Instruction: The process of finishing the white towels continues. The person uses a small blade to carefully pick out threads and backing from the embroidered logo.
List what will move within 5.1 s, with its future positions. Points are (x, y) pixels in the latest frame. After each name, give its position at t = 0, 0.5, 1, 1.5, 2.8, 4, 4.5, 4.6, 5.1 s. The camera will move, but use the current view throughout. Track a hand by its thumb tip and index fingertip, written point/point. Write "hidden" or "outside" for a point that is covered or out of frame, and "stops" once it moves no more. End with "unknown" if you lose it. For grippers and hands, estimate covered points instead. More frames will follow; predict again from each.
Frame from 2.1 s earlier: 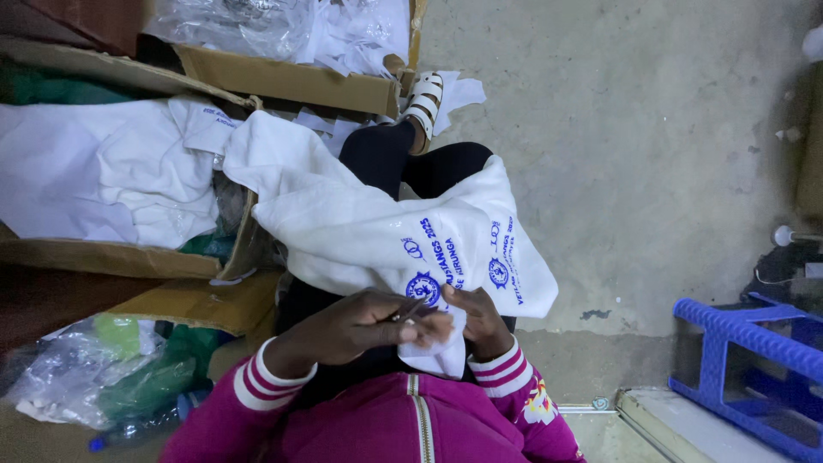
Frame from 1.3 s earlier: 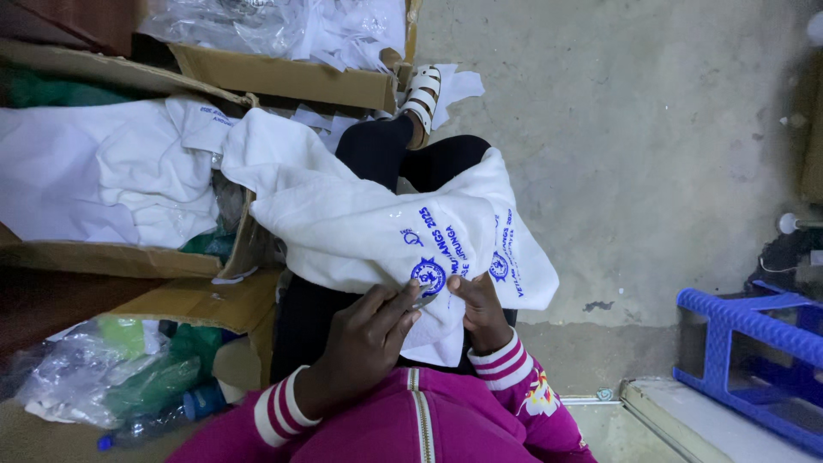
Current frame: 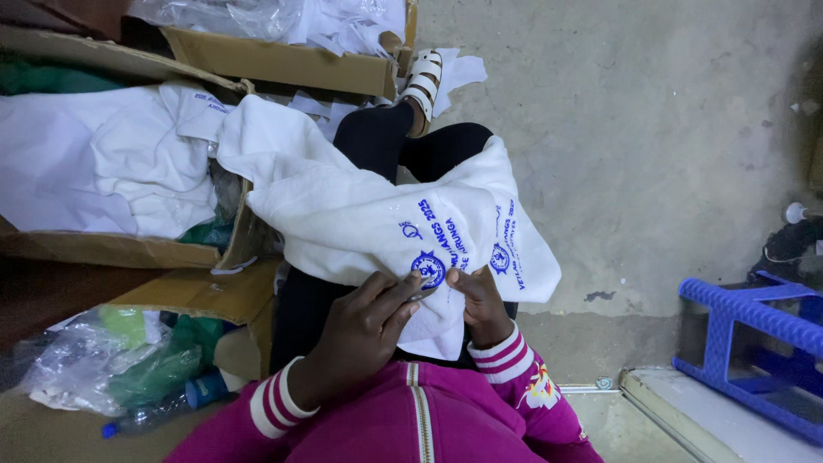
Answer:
small metal thread snips: (419, 295) (421, 282) (417, 278) (413, 279) (406, 290) (399, 403) hidden hidden hidden
white towel with blue embroidery: (360, 221) (359, 219) (359, 218) (359, 220) (359, 219) (362, 221) (417, 218) (418, 210) (407, 216)
white towel with blue embroidery: (167, 140) (167, 140) (167, 140) (167, 140) (167, 140) (167, 140) (167, 140) (167, 140) (157, 118)
left hand: (416, 314)/(421, 279) (417, 306)/(420, 275) (411, 299)/(422, 275) (409, 295)/(423, 277) (402, 300)/(420, 289) (429, 432)/(463, 437) (237, 169)/(246, 160) (212, 174)/(222, 185) (159, 112)/(161, 96)
right hand: (450, 281)/(444, 223) (448, 276)/(439, 226) (447, 269)/(445, 221) (444, 273)/(444, 224) (445, 272)/(437, 234) (462, 280)/(460, 233) (556, 251)/(578, 254) (565, 238)/(577, 235) (467, 207)/(464, 200)

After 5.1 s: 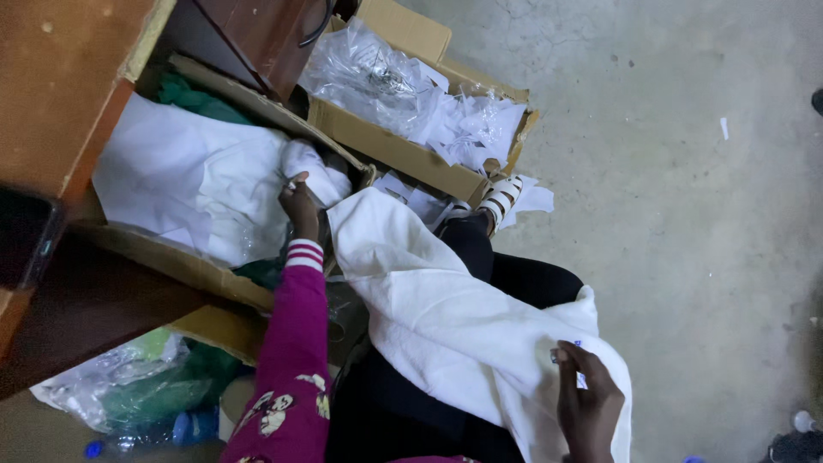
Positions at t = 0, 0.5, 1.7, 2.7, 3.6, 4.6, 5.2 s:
small metal thread snips: hidden (418, 406) (502, 341) hidden hidden hidden (483, 416)
white towel with blue embroidery: (476, 328) outside stops
white towel with blue embroidery: (296, 180) (377, 318) (490, 358) (484, 349) (480, 343) (494, 356) (495, 357)
scrap of clear plastic film: hidden hidden (540, 359) (484, 151) (525, 229) stops
left hand: (301, 177)/(306, 163) (459, 423)/(465, 432) (518, 360)/(521, 355) (494, 120)/(482, 122) (522, 352)/(534, 360) (490, 377)/(502, 343) (512, 446)/(500, 453)
right hand: (565, 363)/(562, 353) outside/(497, 382) (580, 455)/(545, 388) (527, 420)/(514, 380) (568, 406)/(532, 377) (537, 405)/(525, 376) (543, 403)/(537, 379)

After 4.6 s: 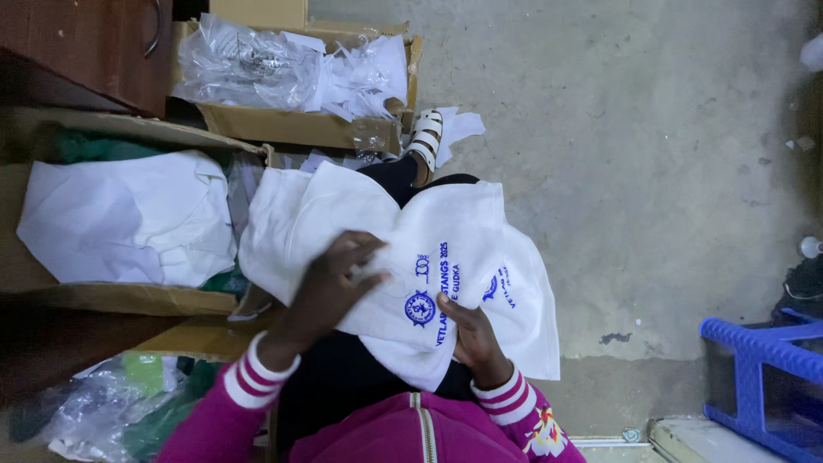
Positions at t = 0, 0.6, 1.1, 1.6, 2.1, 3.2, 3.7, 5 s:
small metal thread snips: hidden (365, 315) (390, 293) (411, 276) (394, 295) (404, 289) (419, 320) (417, 314)
left hand: (387, 286)/(389, 252) (396, 331)/(394, 344) (367, 315)/(375, 322) (415, 291)/(431, 262) (417, 300)/(424, 299) (401, 312)/(404, 267) (420, 332)/(420, 325) (416, 325)/(419, 322)
right hand: (439, 297)/(427, 276) (445, 293)/(438, 275) (462, 276)/(470, 260) (448, 305)/(451, 274) (448, 314)/(447, 282) (450, 292)/(455, 260) (446, 300)/(449, 269) (446, 302)/(449, 270)

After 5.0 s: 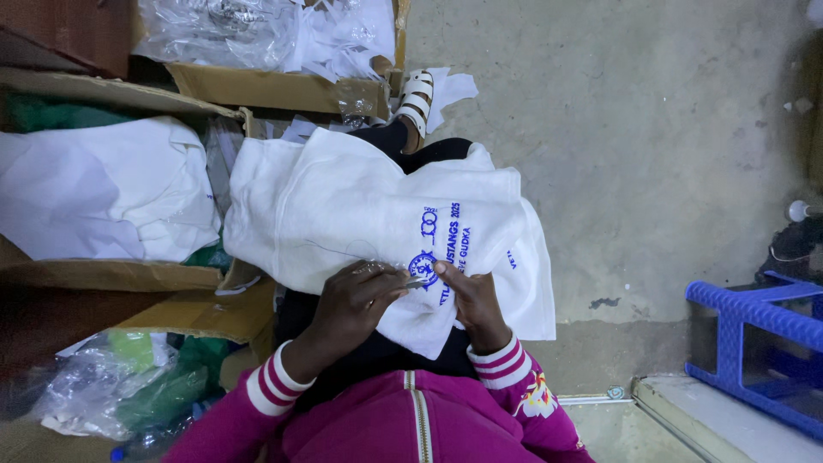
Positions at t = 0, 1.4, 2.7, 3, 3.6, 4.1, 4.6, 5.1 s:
small metal thread snips: (410, 284) (416, 287) (417, 283) (420, 282) (418, 279) (410, 265) (429, 250) (421, 256)
left hand: (410, 295)/(412, 292) (414, 298)/(416, 289) (416, 297)/(423, 283) (414, 291)/(424, 287) (413, 292)/(417, 286) (412, 279)/(411, 263) (436, 266)/(428, 249) (434, 274)/(419, 259)
right hand: (440, 271)/(443, 238) (441, 261)/(447, 228) (441, 259)/(448, 229) (438, 261)/(443, 231) (438, 263)/(441, 233) (439, 286)/(440, 255) (440, 307)/(437, 276) (439, 312)/(430, 299)

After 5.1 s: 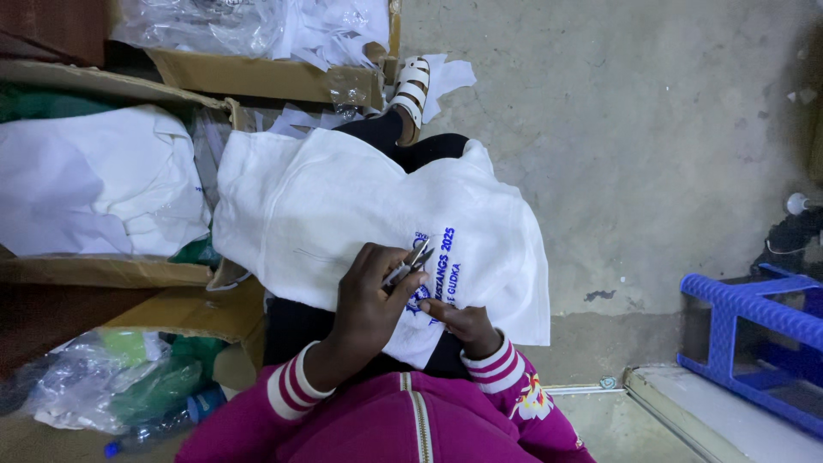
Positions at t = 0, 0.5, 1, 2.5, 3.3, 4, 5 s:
small metal thread snips: (413, 261) (424, 261) (428, 262) (419, 263) (408, 257) (414, 255) (430, 256)
left hand: (426, 280)/(411, 264) (441, 284)/(422, 267) (443, 286)/(425, 269) (436, 281)/(419, 269) (420, 273)/(406, 264) (424, 275)/(410, 264) (433, 274)/(428, 259)
right hand: (433, 314)/(422, 302) (429, 315)/(427, 297) (432, 314)/(430, 307) (432, 312)/(429, 286) (435, 308)/(432, 275) (446, 302)/(448, 263) (449, 294)/(459, 244)

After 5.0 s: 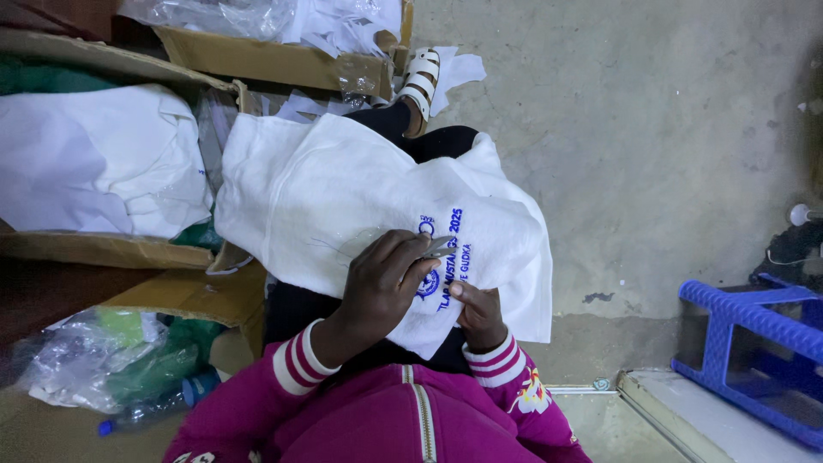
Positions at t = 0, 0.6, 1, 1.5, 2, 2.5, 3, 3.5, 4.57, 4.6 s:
small metal thread snips: (436, 248) (435, 249) (433, 250) (433, 250) (434, 248) (432, 247) (433, 247) (431, 250) (434, 278) (434, 279)
left hand: (439, 266)/(435, 251) (431, 262)/(434, 256) (433, 268)/(433, 256) (432, 267)/(433, 253) (426, 263)/(432, 259) (432, 264)/(429, 250) (427, 264)/(428, 253) (423, 264)/(428, 258) (430, 296)/(428, 286) (429, 296)/(428, 286)
right hand: (453, 288)/(466, 237) (449, 294)/(454, 242) (449, 295)/(455, 245) (452, 295)/(458, 244) (447, 293)/(453, 241) (449, 293)/(458, 245) (444, 296)/(451, 249) (445, 299)/(447, 256) (464, 266)/(476, 219) (455, 270)/(472, 220)

